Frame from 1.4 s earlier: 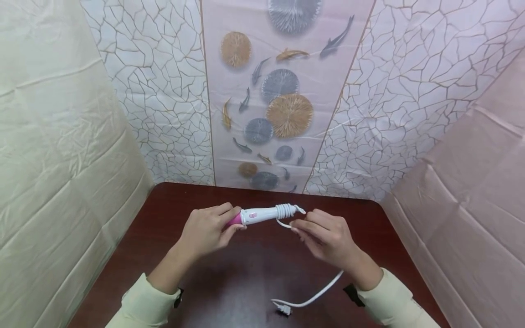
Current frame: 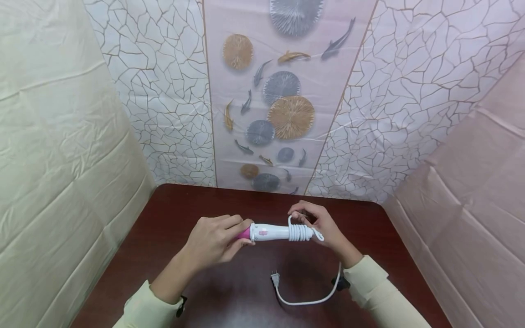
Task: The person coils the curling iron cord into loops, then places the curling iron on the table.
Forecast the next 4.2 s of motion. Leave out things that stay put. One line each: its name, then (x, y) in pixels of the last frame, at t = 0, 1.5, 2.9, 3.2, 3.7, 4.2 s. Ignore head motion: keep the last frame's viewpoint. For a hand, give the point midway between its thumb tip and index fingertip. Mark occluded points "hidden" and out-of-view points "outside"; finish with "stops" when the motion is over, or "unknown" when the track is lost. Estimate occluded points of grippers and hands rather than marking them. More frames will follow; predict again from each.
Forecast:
white and pink curling iron with cord: (269, 233) (266, 215) (273, 232) (275, 230) (273, 227) (271, 222)
left hand: (259, 231) (256, 214) (263, 230) (265, 228) (263, 226) (261, 222)
right hand: (295, 215) (296, 248) (300, 212) (301, 213) (298, 222) (296, 238)

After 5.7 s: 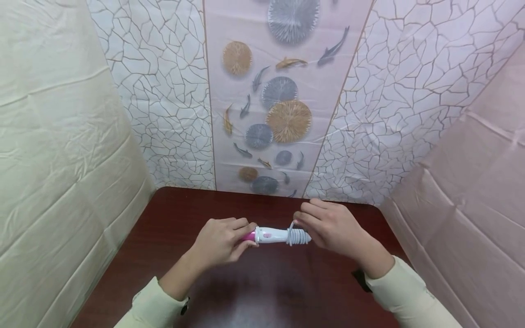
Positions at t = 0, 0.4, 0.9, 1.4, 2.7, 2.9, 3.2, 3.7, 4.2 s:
white and pink curling iron with cord: (272, 235) (273, 238) (271, 232) (271, 229) (263, 210) (261, 209) (262, 213) (266, 222) (269, 229)
left hand: (262, 234) (262, 236) (260, 229) (259, 226) (252, 211) (251, 211) (252, 214) (256, 221) (260, 227)
right hand: (301, 219) (299, 212) (296, 209) (301, 205) (285, 259) (282, 267) (288, 258) (299, 218) (296, 193)

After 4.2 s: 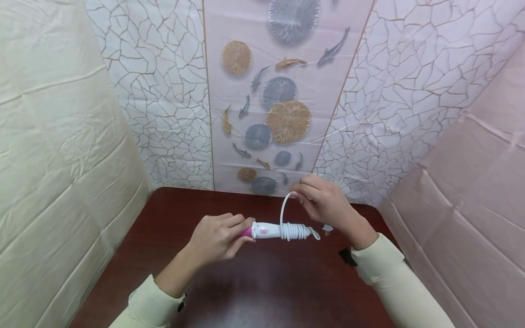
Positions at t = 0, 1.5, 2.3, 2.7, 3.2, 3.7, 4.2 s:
white and pink curling iron with cord: (269, 231) (265, 216) (254, 206) (255, 209) (264, 222) (269, 231) (272, 233)
left hand: (259, 228) (255, 217) (244, 209) (245, 212) (254, 223) (259, 230) (262, 230)
right hand: (296, 194) (280, 233) (287, 253) (293, 258) (296, 218) (292, 198) (289, 201)

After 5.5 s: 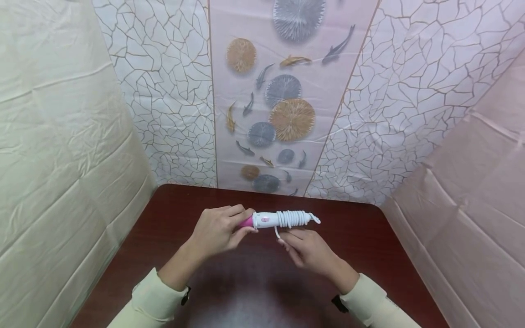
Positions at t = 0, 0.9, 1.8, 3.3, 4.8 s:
white and pink curling iron with cord: (270, 220) (270, 224) (273, 236) (273, 245) (276, 237)
left hand: (260, 221) (260, 226) (264, 237) (265, 241) (267, 233)
right hand: (284, 239) (288, 231) (284, 220) (281, 234) (282, 237)

